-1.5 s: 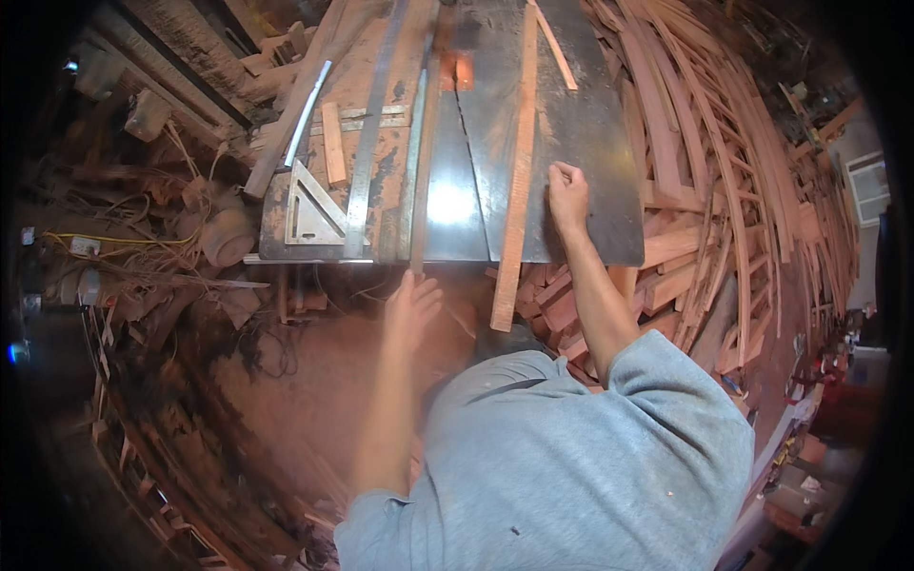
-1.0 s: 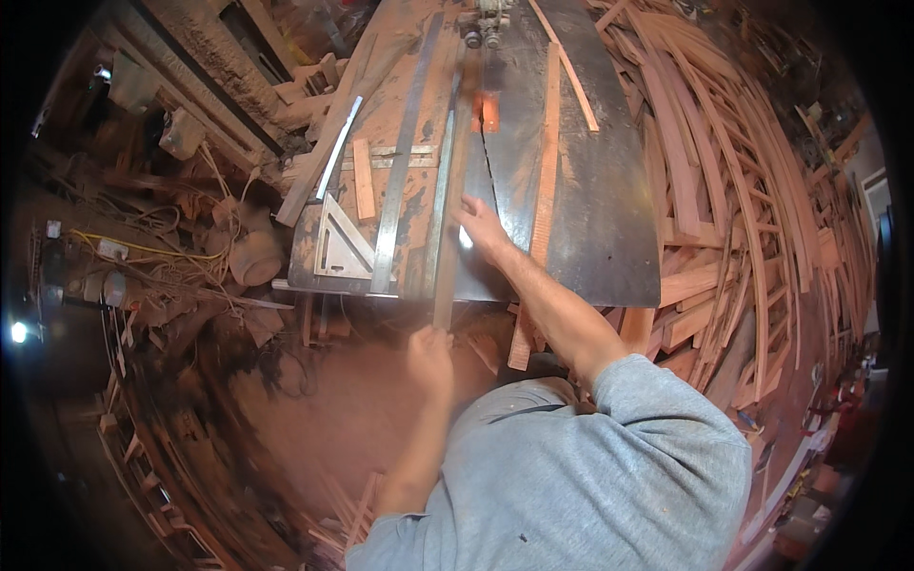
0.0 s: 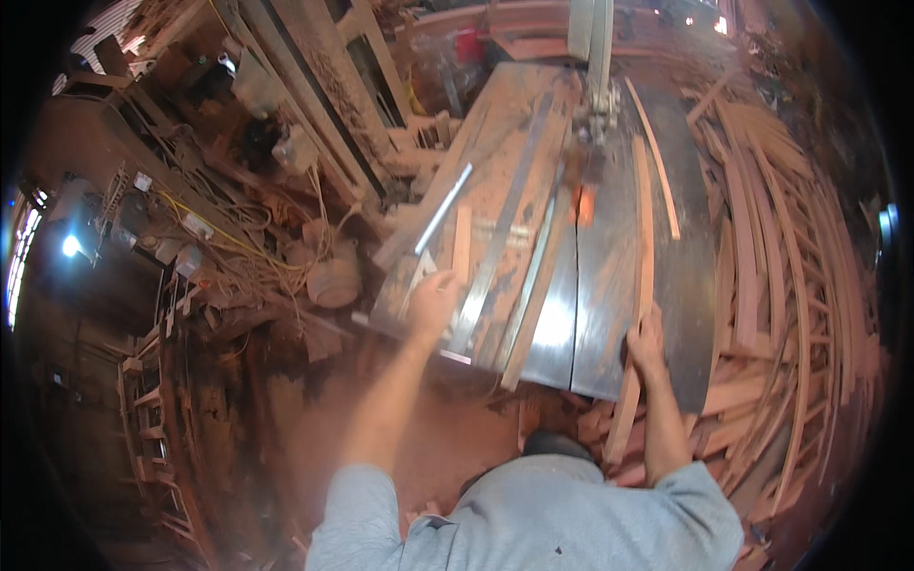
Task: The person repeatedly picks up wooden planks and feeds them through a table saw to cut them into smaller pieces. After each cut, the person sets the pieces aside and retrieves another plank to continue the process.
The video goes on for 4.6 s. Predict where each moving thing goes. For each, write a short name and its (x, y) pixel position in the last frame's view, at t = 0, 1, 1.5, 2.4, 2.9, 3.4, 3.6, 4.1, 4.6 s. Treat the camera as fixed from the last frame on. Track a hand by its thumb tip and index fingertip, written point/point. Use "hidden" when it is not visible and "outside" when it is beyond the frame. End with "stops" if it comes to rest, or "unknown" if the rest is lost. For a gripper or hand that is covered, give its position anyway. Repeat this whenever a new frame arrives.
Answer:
long light wooden plank: (646, 278) (653, 256) (644, 248) (654, 266) (667, 268) (674, 258) (679, 260) (685, 261) (671, 196)
thin shiny metal strip: (443, 208) (407, 30) outside (325, 133) (362, 227) (433, 212) (440, 206) (445, 208) (441, 199)
left hand: (453, 282)/(451, 276) (393, 46)/(393, 45) outside unknown
right hand: (638, 321)/(642, 300) (641, 341)/(645, 328) (638, 337)/(646, 314) (645, 339)/(651, 323) (653, 347)/(662, 333) (660, 359)/(670, 355) (662, 360)/(675, 357) stops

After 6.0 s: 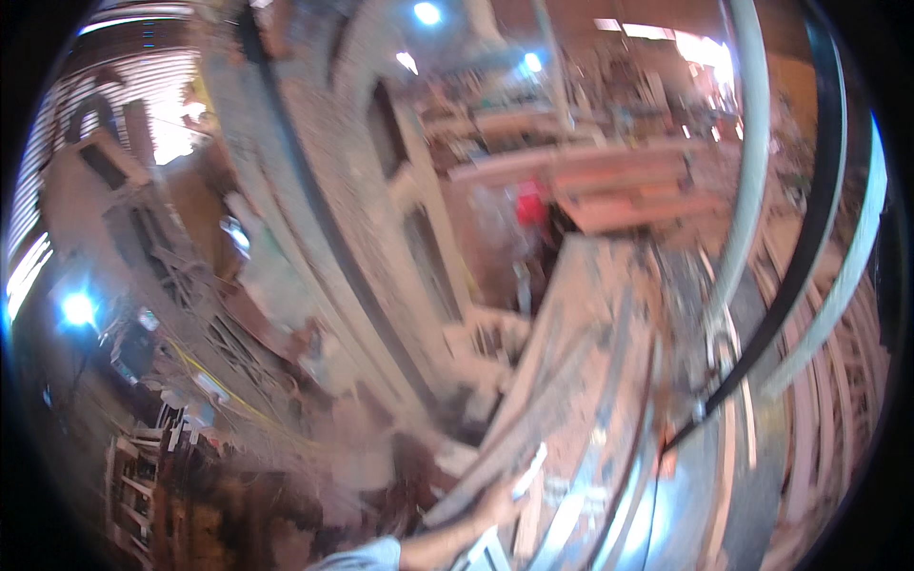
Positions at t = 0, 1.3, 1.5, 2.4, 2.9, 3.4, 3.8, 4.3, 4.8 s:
thin shiny metal strip: (524, 480) (507, 510) stops
short wooden block: (530, 517) (464, 355) (288, 137) (314, 52) (315, 51) (304, 61) (334, 49) (318, 53) (317, 49)
left hand: (525, 497)/(527, 470) (486, 440)/(493, 418) (306, 153)/(330, 138) (314, 52)/(330, 52) (317, 41)/(343, 32) (299, 61)/(328, 53) (322, 56)/(347, 52) (313, 54)/(343, 61) (314, 37)/(340, 44)

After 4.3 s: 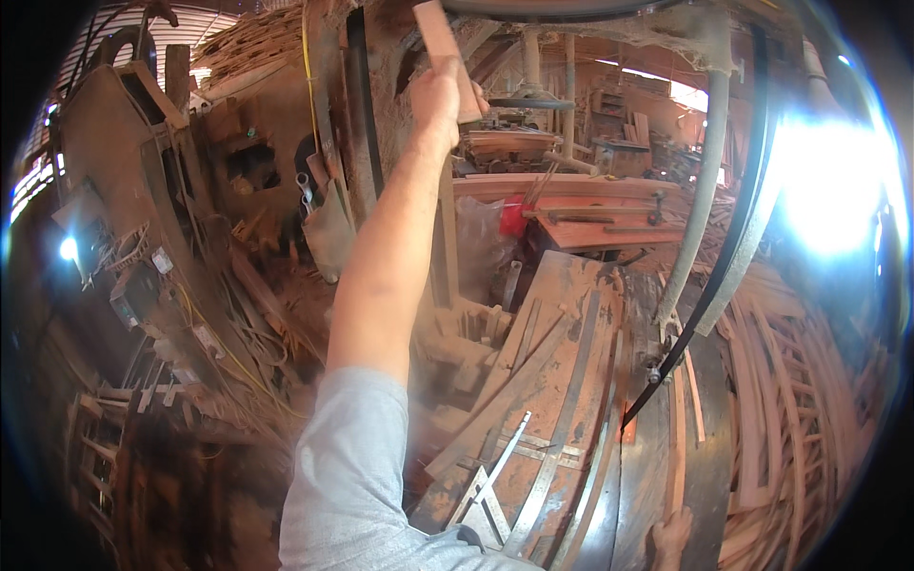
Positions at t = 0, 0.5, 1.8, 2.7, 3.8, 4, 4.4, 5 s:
long light wooden plank: (678, 443) (674, 449) (635, 493) (623, 516) (651, 527) (640, 525) (634, 526) (667, 518)
short wooden block: (447, 60) (445, 55) (523, 444) stops
left hand: (446, 60)/(461, 72) (448, 47)/(458, 57) outside outside outside outside outside outside
right hand: (664, 526)/(672, 521) (662, 526)/(670, 520) (646, 507)/(640, 513) (615, 545)/(618, 547) (663, 522)/(628, 519) (645, 519)/(618, 523) (626, 525)/(633, 517) (669, 494)/(658, 488)

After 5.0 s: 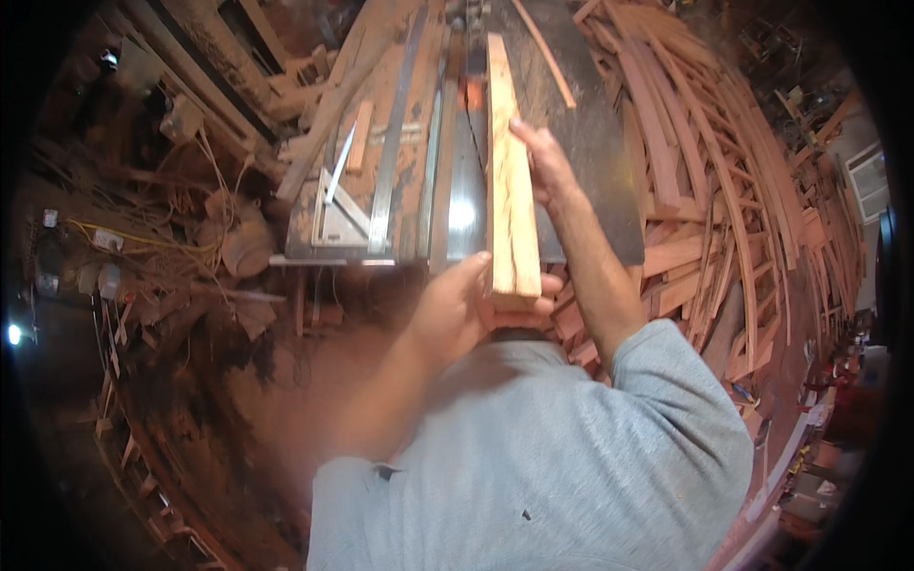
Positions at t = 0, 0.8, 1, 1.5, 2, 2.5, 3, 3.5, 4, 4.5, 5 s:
long light wooden plank: (507, 143) (457, 291) (455, 261) (457, 237) (456, 220) (454, 216) (453, 210) (456, 201) (453, 187) (454, 175) (455, 166)
left hand: (476, 249)/(532, 254) (440, 484)/(426, 466) (451, 478)/(437, 460) (457, 452)/(443, 435) (460, 443)/(445, 431) (464, 445)/(450, 429) (458, 439)/(445, 424) (459, 427)/(446, 417) (458, 421)/(444, 413) stops
right hand: (512, 128)/(510, 135) (476, 191)/(482, 186) (464, 173)/(471, 159) unknown

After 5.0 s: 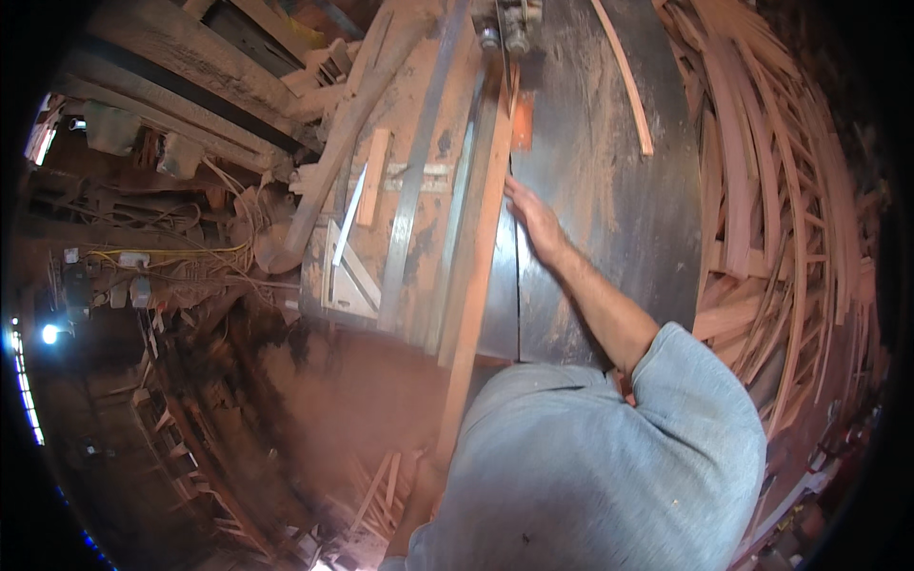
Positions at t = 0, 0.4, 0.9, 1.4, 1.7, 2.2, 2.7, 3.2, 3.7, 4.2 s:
long light wooden plank: (488, 221) (485, 218) (488, 194) (491, 186) (497, 176) (494, 181) (497, 161) (495, 150) (498, 130) (498, 117)
left hand: (453, 475)/(443, 462) (452, 460)/(441, 449) (459, 436)/(449, 431) (463, 423)/(458, 418) (469, 415)/(458, 406) (447, 447)/(445, 420) (443, 435)/(449, 405) (452, 415)/(459, 383) (456, 399)/(461, 364) (457, 385)/(461, 351)
right hand: (518, 191)/(508, 178) (521, 168)/(507, 160) (524, 150)/(510, 144) (524, 137)/(510, 131) (526, 125)/(512, 120) (518, 211)/(503, 198) (522, 207)/(502, 197) (524, 186)/(505, 176) (530, 168)/(511, 162) (532, 152)/(515, 146)

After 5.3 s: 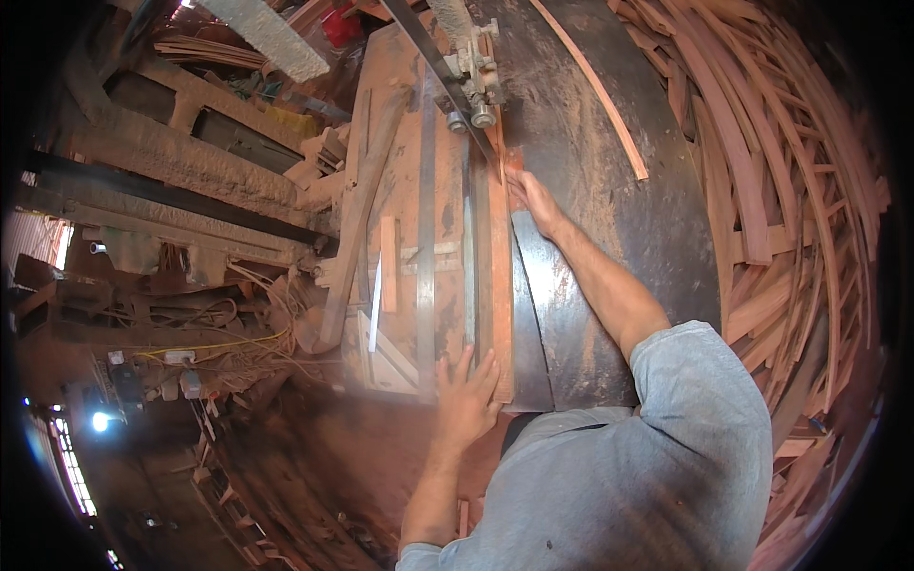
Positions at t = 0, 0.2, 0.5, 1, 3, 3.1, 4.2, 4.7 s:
long light wooden plank: (496, 193) (495, 185) (496, 175) (495, 154) (485, 124) (485, 123) (490, 98) (489, 85)
left hand: (496, 404)/(496, 364) (495, 395)/(495, 355) (498, 381)/(496, 342) (496, 360)/(494, 320) (488, 283)/(486, 235) (487, 281)/(486, 233) (486, 227)/(487, 191) (484, 218)/(476, 187)
right hand: (521, 171)/(506, 170) (519, 163)/(505, 163) (511, 152)/(498, 151) (502, 144)/(500, 137) (472, 110)/(469, 97) (472, 108)/(469, 96) (478, 110)/(475, 101) (477, 97)/(477, 89)

